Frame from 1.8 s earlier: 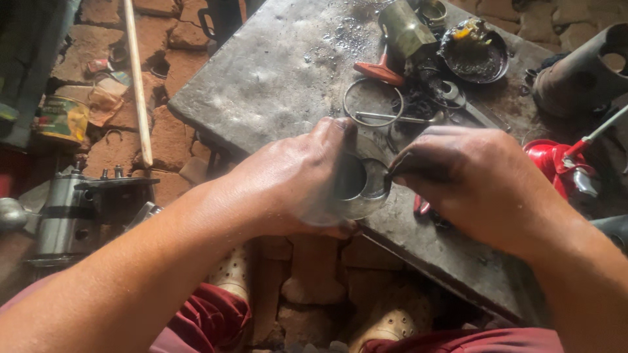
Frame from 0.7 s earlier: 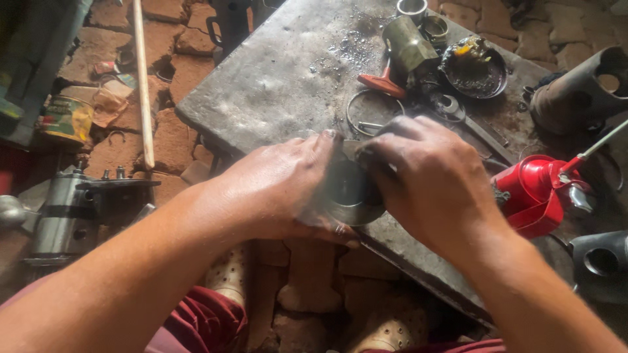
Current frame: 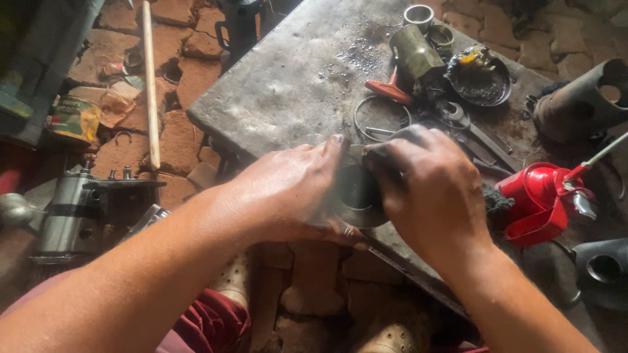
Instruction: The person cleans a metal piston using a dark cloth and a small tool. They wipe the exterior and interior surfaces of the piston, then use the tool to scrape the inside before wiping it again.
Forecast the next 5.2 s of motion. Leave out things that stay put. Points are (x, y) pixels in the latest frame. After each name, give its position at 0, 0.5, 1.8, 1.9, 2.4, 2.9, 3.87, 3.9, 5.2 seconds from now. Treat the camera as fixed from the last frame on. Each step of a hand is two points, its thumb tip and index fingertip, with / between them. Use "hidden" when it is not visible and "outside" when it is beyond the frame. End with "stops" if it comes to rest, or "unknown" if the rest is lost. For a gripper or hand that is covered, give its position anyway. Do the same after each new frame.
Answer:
grooved metal piston: (357, 190) (356, 188) (339, 183) (341, 186) stops
small flat black abrasive piece: (383, 167) (373, 182) hidden hidden hidden hidden hidden hidden hidden
left hand: (347, 235)/(337, 127) (333, 226)/(328, 149) (323, 222)/(334, 159) (327, 228)/(341, 153) (327, 229)/(332, 153) (322, 222)/(328, 158) (320, 222)/(329, 155) (322, 225)/(330, 155) (330, 224)/(332, 160)
right hand: (378, 162)/(378, 154) (371, 179)/(375, 176) (354, 192)/(340, 173) (356, 192)/(342, 175) (351, 183)/(343, 166) (347, 185)/(336, 173) (344, 180)/(339, 172) (344, 181)/(339, 173) (349, 182)/(349, 169)

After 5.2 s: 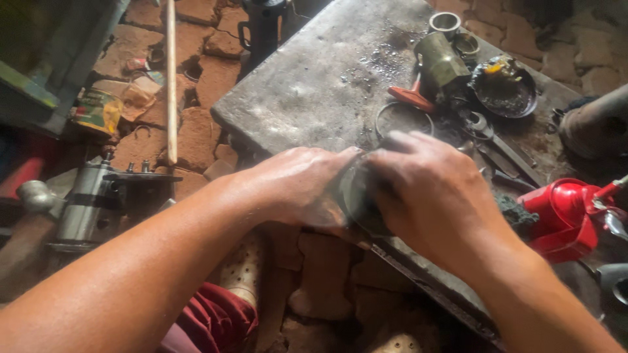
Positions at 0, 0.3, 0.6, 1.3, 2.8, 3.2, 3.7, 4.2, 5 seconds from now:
small flat black abrasive piece: hidden hidden (384, 165) (388, 165) (388, 166) (380, 171) (382, 181) (380, 173) (383, 179)
right hand: (376, 189)/(376, 176) (379, 187)/(376, 175) (374, 175)/(388, 160) (375, 173)/(373, 163) (379, 175)/(380, 173) (376, 182)/(380, 178) (371, 189)/(376, 179) (370, 186)/(372, 173) (377, 180)/(382, 177)

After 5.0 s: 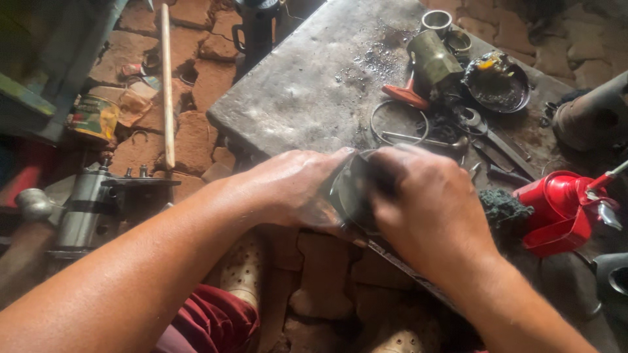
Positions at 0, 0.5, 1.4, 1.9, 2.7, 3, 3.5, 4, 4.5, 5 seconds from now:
grooved metal piston: (355, 194) (377, 192) (378, 195) (386, 193) (395, 199) (395, 199) (383, 197) (385, 193) (390, 185) (395, 206)
small flat black abrasive piece: (375, 175) (465, 156) (448, 177) (474, 190) (449, 166) (457, 172) (477, 210) (513, 219) (495, 220) (495, 196)
left hand: (342, 221)/(352, 166) (340, 228)/(358, 152) (370, 242)/(381, 151) (380, 240)/(367, 117) (400, 238)/(379, 118) (405, 213)/(355, 136) (403, 242)/(330, 152) (402, 238)/(330, 151) (404, 228)/(350, 149) (394, 191)/(381, 169)
right hand: (369, 176)/(374, 173) (444, 166)/(440, 155) (433, 187)/(432, 170) (457, 203)/(455, 186) (434, 170)/(444, 156) (437, 180)/(446, 165) (462, 212)/(461, 213) (505, 229)/(500, 214) (483, 230)/(478, 221) (479, 209)/(477, 188)

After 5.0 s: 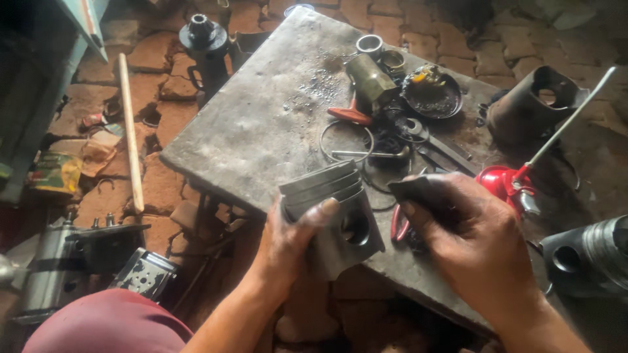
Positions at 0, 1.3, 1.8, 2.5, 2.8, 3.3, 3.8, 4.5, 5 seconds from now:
grooved metal piston: (332, 218) (314, 230) (332, 207) (324, 220) (328, 219) (326, 230) (328, 214) (333, 213) (336, 211)
small flat black abrasive piece: (422, 194) (381, 194) stops
dark green rag wad: hidden (444, 219) (434, 205) (375, 207) (362, 208) (365, 200) (435, 233) (426, 211) (426, 211)
dark purple-grey cloth wad: (389, 134) (389, 134) (389, 134) (389, 134) (389, 134) (389, 134) (389, 134) (389, 134) (403, 127)
left hand: (332, 204)/(328, 183) (339, 248)/(289, 186) (341, 242)/(302, 176) (323, 270)/(324, 169) (320, 270)/(328, 173) (292, 245)/(332, 161) (323, 261)/(325, 144) (319, 267)/(320, 162) (320, 265)/(323, 161)
right hand: (407, 209)/(404, 190) (418, 223)/(424, 191) (432, 233)/(445, 193) (400, 208)/(394, 189) (343, 217)/(345, 202) (351, 209)/(357, 161) (429, 220)/(426, 203) (404, 147)/(405, 125) (397, 132)/(405, 122)

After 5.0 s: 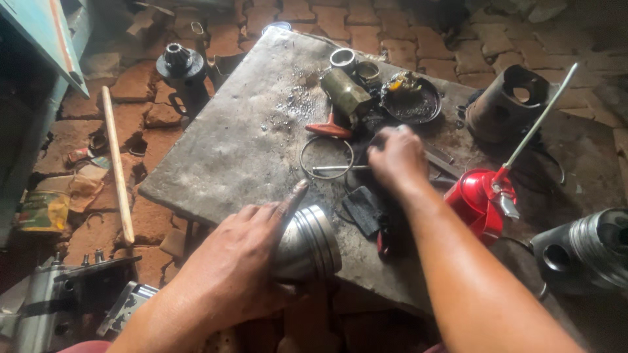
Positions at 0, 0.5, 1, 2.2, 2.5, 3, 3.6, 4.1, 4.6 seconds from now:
grooved metal piston: (302, 245) (298, 250) (289, 248) (294, 249) (296, 250) (297, 247) (285, 250) (290, 230) (276, 234)
dark purple-grey cloth wad: (375, 143) (449, 119) (312, 227) (321, 304) (262, 343) (262, 329) (251, 332) (311, 248) (290, 199)
left hand: (295, 299)/(291, 189) (288, 306)/(293, 191) (288, 293)/(284, 192) (278, 286)/(277, 174) (283, 289)/(276, 188) (284, 284)/(279, 178) (277, 292)/(268, 173) (267, 269)/(265, 169) (273, 272)/(263, 176)
right hand: (371, 146)/(379, 136) (481, 84)/(450, 83) (312, 257)/(306, 222) (337, 324)/(329, 304) (341, 294)/(335, 283) (255, 348)/(245, 341) outside/(254, 331) (311, 272)/(311, 250) (283, 206)/(281, 194)

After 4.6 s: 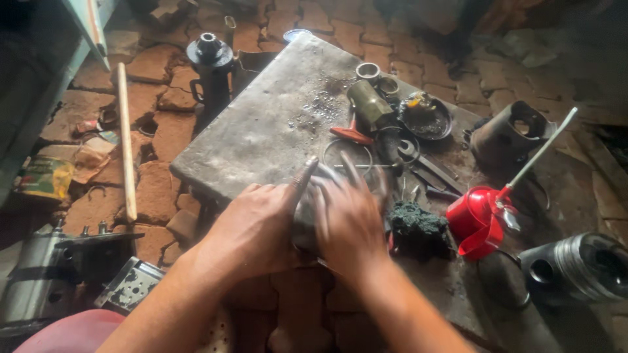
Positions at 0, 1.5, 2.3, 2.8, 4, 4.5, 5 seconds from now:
dark purple-grey cloth wad: (329, 186) (326, 197) (332, 220) (340, 216) (340, 229) (336, 219) (315, 175)
left hand: (298, 254)/(305, 163) (301, 257)/(317, 148) (298, 223)/(284, 164) (299, 251)/(287, 175) (309, 244)/(301, 197) (282, 224)/(300, 175) (284, 227)/(290, 190)
right hand: (317, 193)/(313, 182) (347, 245)/(334, 195) (303, 289)/(328, 242) (304, 283)/(334, 238) (307, 291)/(332, 252) (302, 290)/(337, 241) (331, 216)/(321, 171)

